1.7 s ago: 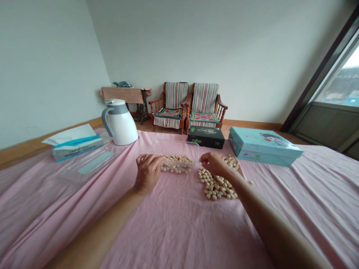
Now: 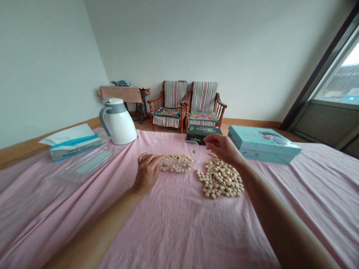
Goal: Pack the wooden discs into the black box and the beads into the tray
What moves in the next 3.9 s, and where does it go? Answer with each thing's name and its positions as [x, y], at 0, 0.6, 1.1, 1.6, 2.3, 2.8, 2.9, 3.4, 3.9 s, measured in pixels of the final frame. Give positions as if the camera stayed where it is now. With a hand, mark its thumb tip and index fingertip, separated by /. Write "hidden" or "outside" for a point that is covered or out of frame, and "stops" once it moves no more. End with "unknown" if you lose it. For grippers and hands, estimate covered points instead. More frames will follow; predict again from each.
small wooden bead: hidden hidden [219, 167] [216, 152] hidden hidden hidden hidden hidden
left hand: [160, 163]/[166, 158] [162, 163]/[169, 157] [162, 165]/[169, 155] [163, 164]/[160, 149] [163, 164]/[160, 150] [163, 164]/[161, 151] [163, 164]/[161, 151] [167, 162]/[166, 147] [199, 177]/[208, 176]
right hand: [209, 145]/[205, 143] [226, 171]/[222, 170] [223, 170]/[219, 170] [215, 153]/[213, 152] [222, 167]/[218, 169] [206, 148]/[202, 143] [215, 149]/[211, 146] [243, 161]/[240, 160] [242, 164]/[237, 162]

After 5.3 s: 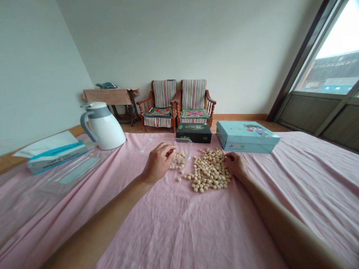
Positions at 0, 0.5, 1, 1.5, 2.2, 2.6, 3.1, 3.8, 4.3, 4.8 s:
left hand: [173, 154]/[178, 150] [180, 181]/[183, 182] [175, 152]/[178, 146] [180, 177]/[185, 180] [175, 153]/[179, 153] [185, 181]/[188, 181] [175, 155]/[177, 153] [188, 179]/[191, 179] [177, 151]/[177, 150] [190, 179]/[195, 175]
right hand: [227, 158]/[224, 157] [227, 158]/[224, 157] [226, 158]/[224, 157] [226, 158]/[224, 157] [226, 158]/[224, 157] [226, 159]/[224, 157] [211, 158]/[207, 156] [225, 154]/[223, 158] [225, 155]/[224, 156] [225, 158]/[224, 156]

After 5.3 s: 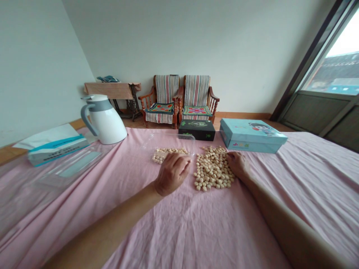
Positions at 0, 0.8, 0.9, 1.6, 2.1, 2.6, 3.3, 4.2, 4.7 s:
left hand: [189, 164]/[191, 162] [195, 179]/[199, 177] [195, 179]/[197, 180] [192, 173]/[194, 172] [197, 188]/[200, 186] [177, 151]/[181, 144] [202, 182]/[206, 181] [145, 148]/[140, 139] [146, 151]/[145, 145]

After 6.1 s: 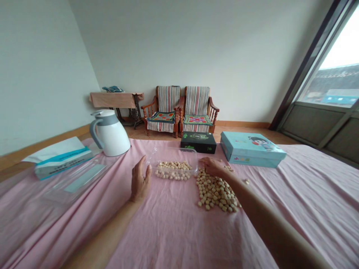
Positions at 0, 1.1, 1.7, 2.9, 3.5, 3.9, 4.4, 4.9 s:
small wooden bead: hidden hidden hidden [191, 192] [189, 192] [186, 157] hidden hidden
left hand: [149, 166]/[146, 157] [218, 180]/[205, 175] [201, 191]/[204, 190] [183, 171]/[185, 168] [188, 194]/[191, 195] [185, 161]/[186, 157] [187, 187]/[193, 188] [191, 178]/[193, 181]
right hand: [205, 164]/[199, 163] [228, 175]/[221, 173] [228, 174]/[222, 172] [249, 170]/[245, 168] [250, 173]/[245, 170] [245, 174]/[240, 171] stops

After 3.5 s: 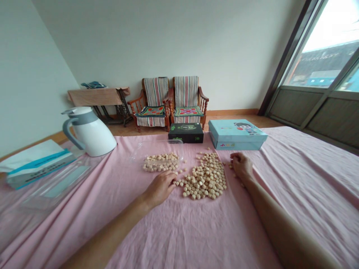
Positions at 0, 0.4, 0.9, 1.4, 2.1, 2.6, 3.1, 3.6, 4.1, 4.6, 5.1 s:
small wooden bead: [174, 182] [166, 149] hidden hidden hidden hidden hidden hidden hidden hidden hidden
left hand: [175, 185]/[178, 185] [167, 153]/[168, 149] [173, 178]/[180, 178] [175, 169]/[177, 171] [175, 177]/[179, 176] [162, 160]/[162, 151] [178, 188]/[180, 189] [173, 192]/[177, 194] [176, 177]/[181, 174] [175, 173]/[178, 171] [162, 160]/[164, 153]
right hand: [234, 158]/[230, 156] [230, 159]/[225, 157] [229, 159]/[225, 158] [229, 159]/[225, 158] [229, 160]/[225, 158] [228, 159]/[225, 158] [228, 160]/[225, 158] [228, 160]/[225, 158] [229, 160]/[225, 158] [248, 154]/[244, 151] [240, 159]/[239, 158]

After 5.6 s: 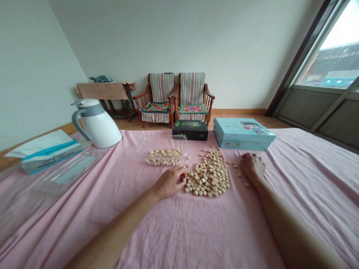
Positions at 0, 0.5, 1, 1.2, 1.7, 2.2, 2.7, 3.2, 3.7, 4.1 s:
left hand: [183, 182]/[185, 181] [180, 168]/[181, 168] [187, 172]/[190, 170] [191, 179]/[196, 175] [181, 152]/[185, 150] [196, 175]/[203, 174] [195, 178]/[199, 178] [170, 142]/[173, 137] [197, 185]/[203, 181] [203, 201]/[209, 179]
right hand: [244, 159]/[243, 157] [242, 158]/[241, 157] [229, 160]/[222, 157] [238, 158]/[233, 155] [239, 159]/[236, 155] [239, 160]/[235, 155] [232, 182]/[227, 180] [230, 184]/[224, 180] [232, 185]/[225, 177] [222, 194]/[218, 180]

